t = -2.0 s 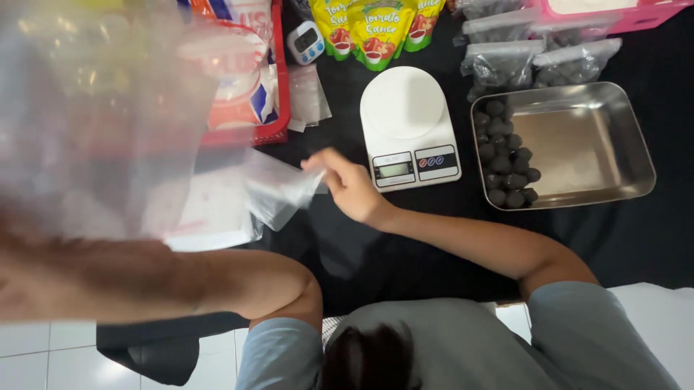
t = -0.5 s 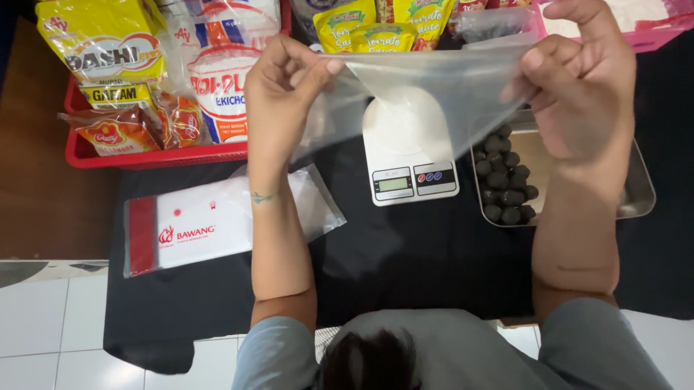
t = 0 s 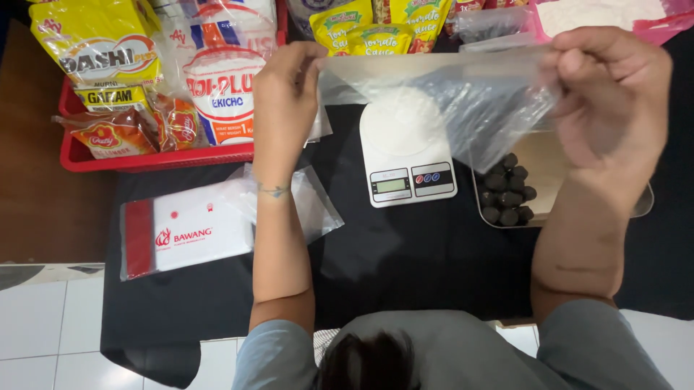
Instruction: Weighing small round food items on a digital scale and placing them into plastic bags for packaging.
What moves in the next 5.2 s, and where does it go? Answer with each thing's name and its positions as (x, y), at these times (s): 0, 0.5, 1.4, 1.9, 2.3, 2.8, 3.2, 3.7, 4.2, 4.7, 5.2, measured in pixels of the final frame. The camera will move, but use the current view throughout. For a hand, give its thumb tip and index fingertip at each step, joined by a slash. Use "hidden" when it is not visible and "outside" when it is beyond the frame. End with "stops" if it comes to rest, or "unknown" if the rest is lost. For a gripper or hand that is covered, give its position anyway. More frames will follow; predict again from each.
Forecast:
clear plastic bag: (455, 97) (443, 108) (439, 117) (457, 81) (434, 85) (434, 102) (429, 92) (440, 79) (440, 77) (439, 63) (445, 89)
left hand: (317, 63)/(323, 55) (458, 122)/(437, 70) (395, 95)/(399, 92) (422, 99)/(434, 85) (390, 74)/(387, 68) (394, 76)/(398, 67) (390, 96)/(383, 41) (388, 85)/(388, 89) (388, 77)/(386, 88) (392, 74)/(392, 63) (401, 81)/(406, 85)
right hand: (561, 58)/(558, 40) (492, 63)/(492, 48) (473, 64)/(477, 60) (450, 76)/(486, 70) (488, 56)/(487, 64) (476, 69)/(486, 53) (499, 65)/(509, 56) (488, 59)/(508, 64) (501, 58)/(500, 70) (481, 63)/(480, 63) (500, 70)/(494, 71)

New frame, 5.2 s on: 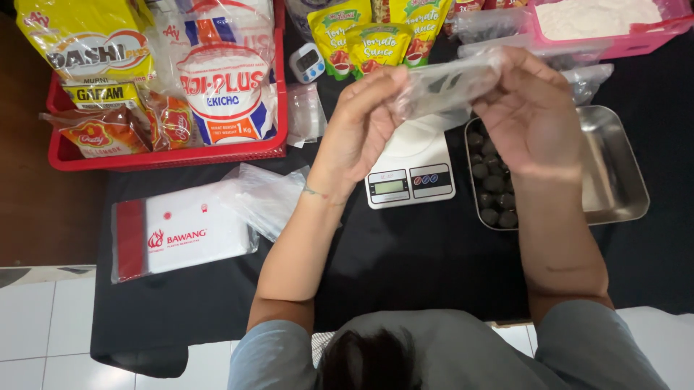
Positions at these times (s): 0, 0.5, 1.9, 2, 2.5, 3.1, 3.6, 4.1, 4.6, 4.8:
clear plastic bag: (447, 89) (444, 83) (437, 59) (434, 62) (451, 93) (444, 70) (439, 62) (442, 72) (450, 64) (461, 72)
left hand: (403, 80)/(407, 84) (420, 103)/(401, 86) (396, 74)/(399, 64) (396, 75)/(402, 65) (416, 84)/(403, 100) (401, 76)/(395, 79) (379, 96)/(393, 93) (403, 72)/(384, 84) (404, 84)/(406, 65) (413, 89)/(421, 81)
right hand: (502, 71)/(496, 71) (457, 109)/(495, 89) (476, 61)/(473, 58) (474, 62)/(472, 55) (497, 67)/(491, 48) (467, 93)/(484, 62) (503, 71)/(495, 74) (480, 64)/(508, 78) (486, 61)/(490, 56) (507, 61)/(507, 51)

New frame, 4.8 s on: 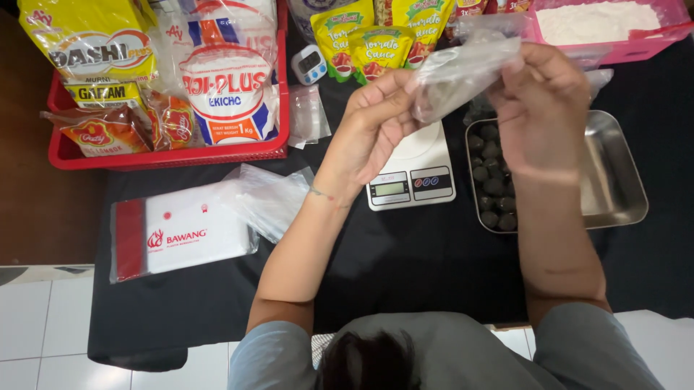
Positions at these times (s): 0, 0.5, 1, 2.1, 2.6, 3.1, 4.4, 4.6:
clear plastic bag: (461, 76) (439, 90) (445, 63) (429, 65) (449, 95) (456, 77) (452, 51) (456, 74)
left hand: (414, 92)/(422, 84) (391, 91)/(387, 93) (381, 83)/(383, 85) (404, 91)/(406, 68) (399, 80)/(409, 86) (420, 87)/(403, 93) (402, 83)/(394, 78) (415, 90)/(410, 75)
right hand: (506, 65)/(506, 55) (492, 65)/(437, 86) (494, 60)/(519, 65) (480, 75)/(478, 74) (512, 85)/(510, 70) (496, 93)/(530, 63) (503, 63)/(506, 61) (491, 69)/(499, 65)

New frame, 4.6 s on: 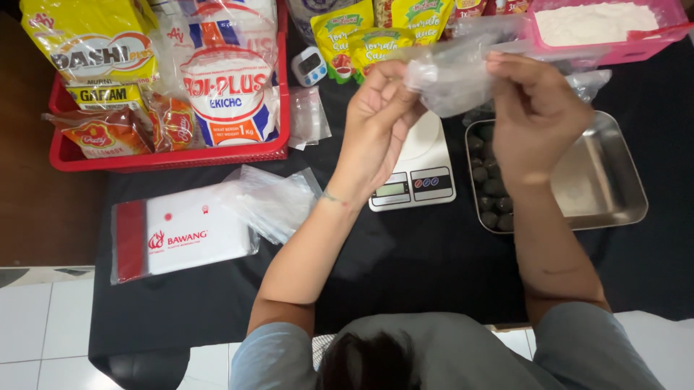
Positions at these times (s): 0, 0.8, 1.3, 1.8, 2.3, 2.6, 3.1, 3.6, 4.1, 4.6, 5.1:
clear plastic bag: (455, 74) (456, 73) (455, 67) (463, 70) (457, 65) (447, 65) (460, 103) (447, 94) (466, 79) (456, 94) (452, 102)
left hand: (414, 90)/(409, 75) (423, 119)/(405, 104) (382, 116)/(394, 113) (399, 110)/(409, 113) (402, 95)/(410, 82) (407, 92)/(406, 76) (406, 105)/(418, 97) (419, 89)/(395, 111) (391, 128)/(406, 111) (386, 114)/(403, 117) (383, 131)/(401, 123)
right hand: (490, 69)/(497, 65) (499, 102)/(528, 58) (504, 74)/(509, 86) (525, 67)/(526, 85) (502, 70)/(513, 69) (494, 70)/(493, 65) (512, 87)/(510, 70) (457, 113)/(499, 82) (509, 75)/(523, 91) (514, 72)/(515, 104) (508, 74)/(508, 121)

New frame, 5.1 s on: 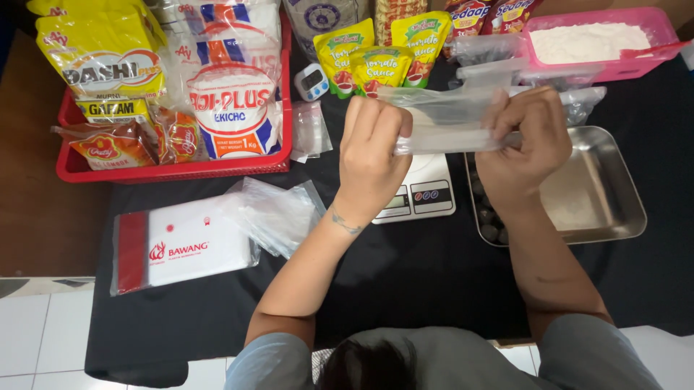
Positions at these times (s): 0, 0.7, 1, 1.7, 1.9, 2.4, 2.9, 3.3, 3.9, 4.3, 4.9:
clear plastic bag: (447, 117) (458, 106) (441, 100) (401, 134) (403, 133) stops
small dark round food ball: hidden hidden hidden hidden hidden hidden (491, 178) (490, 177) (511, 147) (539, 138) (542, 133)
left hand: (380, 145)/(397, 137) (397, 122)/(438, 99) (399, 118)/(438, 84) (384, 144)/(400, 121) (385, 145)/(402, 131) (381, 143)/(395, 122) (380, 143)/(395, 132) stops
right hand: (500, 91)/(501, 136) (472, 98)/(482, 97) (456, 105)/(447, 93) (421, 140)/(412, 123) (418, 137)/(413, 121) (511, 130)/(509, 117) (497, 168)/(494, 154) (497, 188)/(484, 172) (513, 164)/(515, 133) (525, 152)/(547, 132) (529, 147)/(542, 123)

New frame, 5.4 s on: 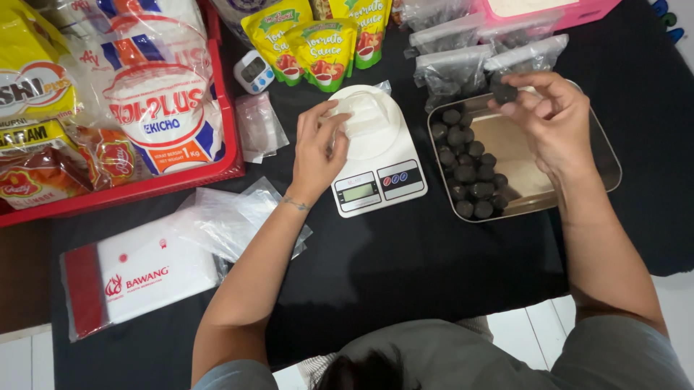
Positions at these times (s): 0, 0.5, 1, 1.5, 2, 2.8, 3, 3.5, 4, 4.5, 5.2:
small dark round food ball: (505, 93) (501, 95) (499, 95) (485, 95) (371, 122) (348, 118) stops
small dark round food ball: (488, 160) (488, 160) (488, 160) (488, 160) (488, 160) (488, 160) (488, 160) (488, 160) (488, 160) (487, 157) (501, 109)
left hand: (338, 131)/(350, 117) (331, 128)/(341, 109) stops
right hand: (500, 108)/(513, 85) (491, 114)/(505, 84) (491, 112)/(504, 83) (482, 112)/(489, 85) (381, 131)/(368, 114) (480, 83)/(482, 80) (521, 87)/(521, 82) (496, 161)/(491, 137) (500, 164)/(489, 145) (497, 164)/(486, 142) (499, 127)/(499, 99)

